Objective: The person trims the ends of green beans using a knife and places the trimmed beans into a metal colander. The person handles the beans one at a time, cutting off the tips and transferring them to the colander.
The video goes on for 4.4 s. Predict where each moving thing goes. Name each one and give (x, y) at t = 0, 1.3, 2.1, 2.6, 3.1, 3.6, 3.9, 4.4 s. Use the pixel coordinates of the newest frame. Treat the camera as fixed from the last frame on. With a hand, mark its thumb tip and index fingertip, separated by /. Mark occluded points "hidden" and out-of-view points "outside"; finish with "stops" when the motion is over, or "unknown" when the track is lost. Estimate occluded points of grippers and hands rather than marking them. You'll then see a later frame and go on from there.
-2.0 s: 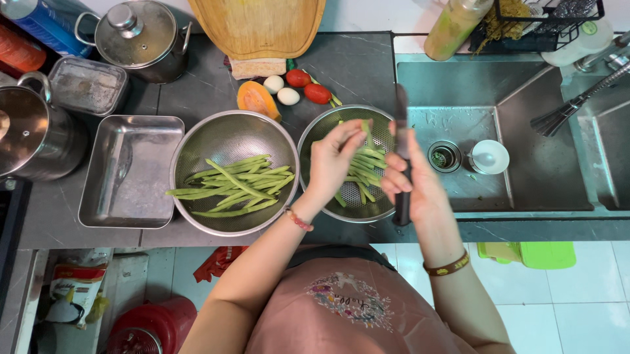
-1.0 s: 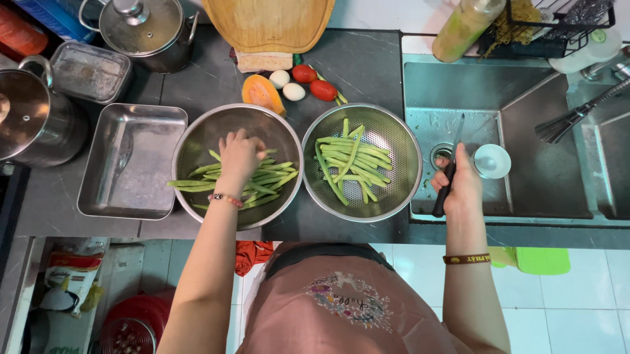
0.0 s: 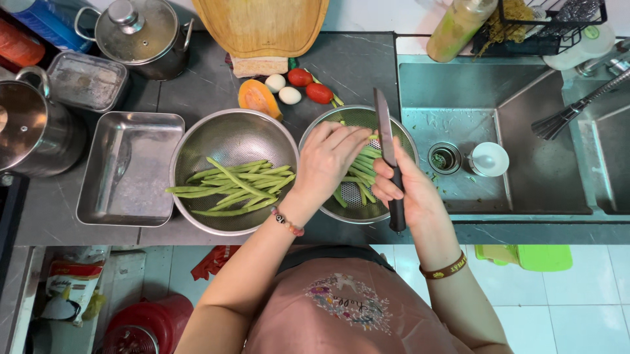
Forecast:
black-handled knife: (390, 162) (412, 160) (391, 169) (393, 161) (425, 152) (444, 169) (441, 173) (439, 174)
green bean: (359, 138) (361, 134) (364, 144) (372, 145) (370, 136) (367, 163) stops
green bean: hidden hidden hidden hidden hidden hidden (265, 167) (265, 149)
left hand: (367, 139)/(369, 132) (334, 134)/(330, 129) (375, 145)/(374, 139) (375, 144)/(376, 143) (370, 140)/(367, 126) (273, 140)/(264, 132) (269, 168)/(268, 166) (265, 121)/(264, 115)
right hand: (398, 139)/(384, 154) (418, 138)/(396, 135) (392, 149)/(386, 130) (402, 140)/(388, 142) (440, 132)/(419, 131) (451, 146)/(441, 150) (452, 144)/(455, 139) (447, 146)/(442, 149)

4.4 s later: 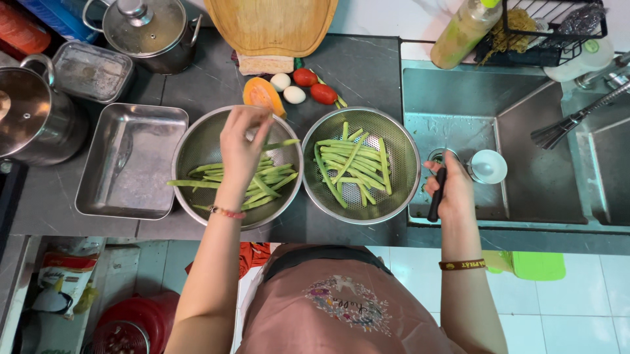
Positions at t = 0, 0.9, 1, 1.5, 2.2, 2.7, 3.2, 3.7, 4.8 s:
black-handled knife: (440, 179) (392, 162) (390, 164) (399, 163) (435, 182) (429, 157) (432, 160) (452, 157) (426, 163)
green bean: (271, 147) (361, 138) (363, 140) (350, 153) (364, 120) (383, 127) (401, 134) (429, 135) (369, 153)
long curved green bean: (258, 182) (258, 182) (258, 182) (258, 182) (258, 182) (258, 182) (258, 182) (258, 182) (255, 167)
left hand: (272, 119)/(271, 113) (377, 141)/(376, 133) (378, 144)/(374, 138) (388, 141)/(389, 133) (336, 119)/(331, 113) (350, 134)/(346, 129) (410, 136)/(414, 133) (426, 132)/(426, 121) (260, 158)/(244, 162)
right hand: (450, 152)/(444, 155) (394, 154)/(392, 128) (392, 158)/(390, 131) (406, 150)/(393, 139) (445, 151)/(433, 157) (440, 143)/(427, 145) (440, 147)/(433, 132) (466, 140)/(447, 133) (405, 154)/(416, 145)

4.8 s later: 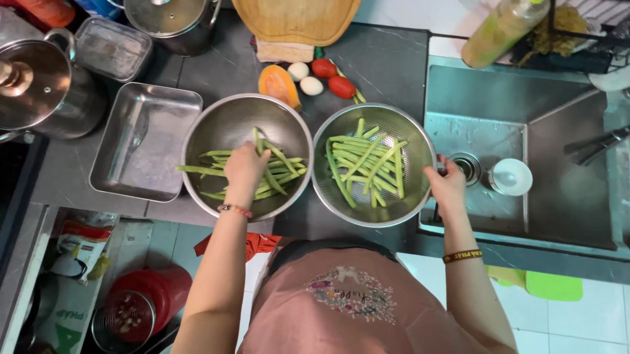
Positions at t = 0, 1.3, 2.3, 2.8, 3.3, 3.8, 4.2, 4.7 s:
black-handled knife: (440, 177) (400, 157) (430, 167) (433, 176) (409, 168) (405, 174) (417, 173) (480, 196)
smaller metal colander: (374, 164) (379, 151) stops
long curved green bean: (264, 162) (356, 128) (383, 133) (375, 135) (373, 141) (357, 146) (375, 147) (376, 130)
left hand: (272, 153)/(255, 155) (367, 132)/(375, 122) (366, 134)/(363, 121) (355, 134)/(353, 124) (395, 155)/(392, 112) (390, 144)/(392, 138) (396, 148)/(396, 144) (370, 117)/(366, 92)
right hand: (419, 165)/(432, 157) (405, 140)/(396, 123) (443, 141)/(423, 160) (444, 153)/(423, 157) (414, 155)/(411, 136) (409, 157)/(408, 140) (433, 155)/(406, 155) (503, 181)/(483, 183)

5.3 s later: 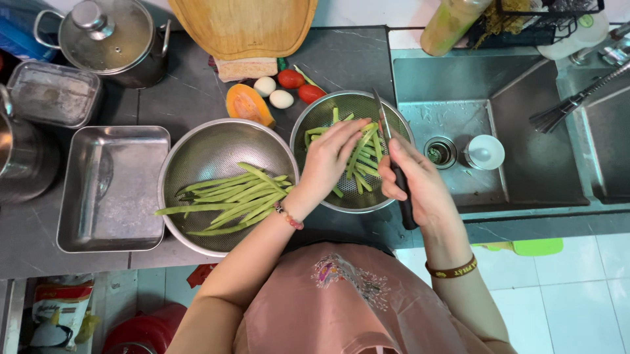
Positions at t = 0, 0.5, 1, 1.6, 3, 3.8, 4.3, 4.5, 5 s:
black-handled knife: (394, 160) (388, 161) (436, 158) (439, 160) (380, 165) (390, 154) (396, 150) (436, 149) (432, 173)
long curved green bean: (362, 141) (362, 139) (345, 139) (343, 143) hidden hidden hidden hidden hidden
green bean: hidden (260, 175) (260, 175) (266, 180) (351, 136) (329, 138) (362, 128) (367, 129) (355, 127)
left hand: (358, 135)/(369, 120) (360, 137)/(370, 125) (330, 130)/(325, 113) (258, 187)/(258, 175) (336, 148)/(348, 132) (351, 137)/(360, 133) (369, 134)/(371, 125) (364, 128)/(364, 115) (337, 126)/(334, 115)
right hand: (397, 140)/(381, 123) (392, 143)/(379, 125) (451, 127)/(435, 147) (450, 135)/(444, 130) (382, 148)/(373, 126) (400, 131)/(387, 136) (413, 131)/(384, 135) (455, 130)/(435, 132) (434, 141)/(440, 143)

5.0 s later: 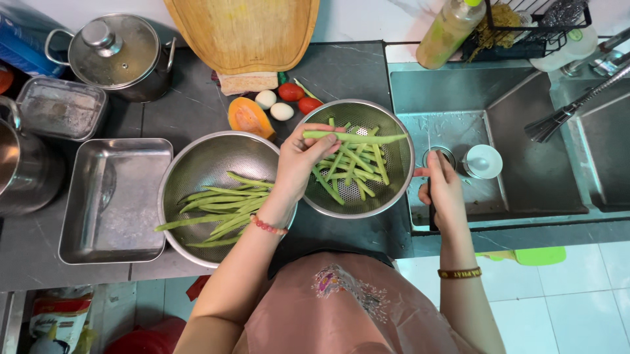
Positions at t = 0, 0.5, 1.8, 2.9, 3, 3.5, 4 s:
black-handled knife: (431, 182) (413, 169) (382, 169) (452, 188) (445, 195) (425, 185) (385, 170)
green bean: (354, 138) (354, 139) (325, 153) (318, 146) (322, 148) (340, 135) (354, 140)
left hand: (337, 137)/(334, 126) (339, 139)/(337, 127) (365, 144)/(367, 142) (305, 111)/(313, 106) (312, 113)/(321, 109) (357, 134)/(355, 119) (360, 140)/(365, 131)
right hand: (433, 150)/(438, 152) (425, 138)/(396, 174) (391, 142)/(371, 148) (467, 163)/(455, 162) (455, 162)/(446, 168) (437, 149)/(438, 134) (389, 154)/(377, 127)

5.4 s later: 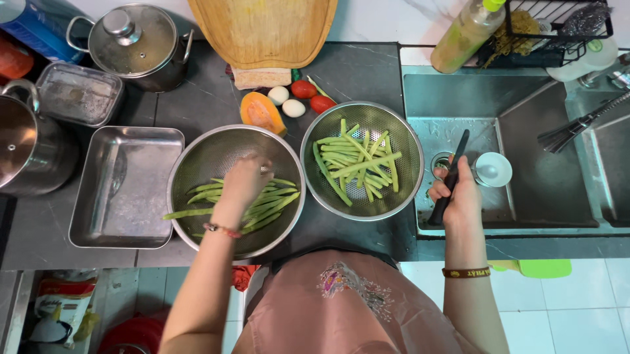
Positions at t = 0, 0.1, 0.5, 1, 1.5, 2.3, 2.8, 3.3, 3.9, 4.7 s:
black-handled knife: (451, 177) (450, 174) (447, 177) (395, 170) (398, 166) (401, 169) (458, 176) (418, 167) (384, 173) (385, 164)
green bean: (274, 181) (265, 180) (271, 146) (350, 143) (366, 147) (365, 144) (341, 114) (372, 125) (366, 141) (361, 136)
left hand: (274, 176)/(270, 168) (266, 185)/(267, 174) (266, 153)/(273, 145) (351, 142)/(354, 135) (361, 144)/(360, 142) (376, 151)/(380, 141) (331, 120)/(327, 110) (355, 130)/(351, 117) (370, 147)/(368, 142) (371, 149)/(375, 150)
right hand: (464, 156)/(449, 158) (464, 154)/(455, 151) (459, 154)/(461, 146) (399, 153)/(390, 132) (405, 143)/(383, 148) (418, 149)/(383, 138) (471, 153)/(457, 150) (426, 144)/(395, 141) (383, 160)/(382, 136) (386, 153)/(388, 144)

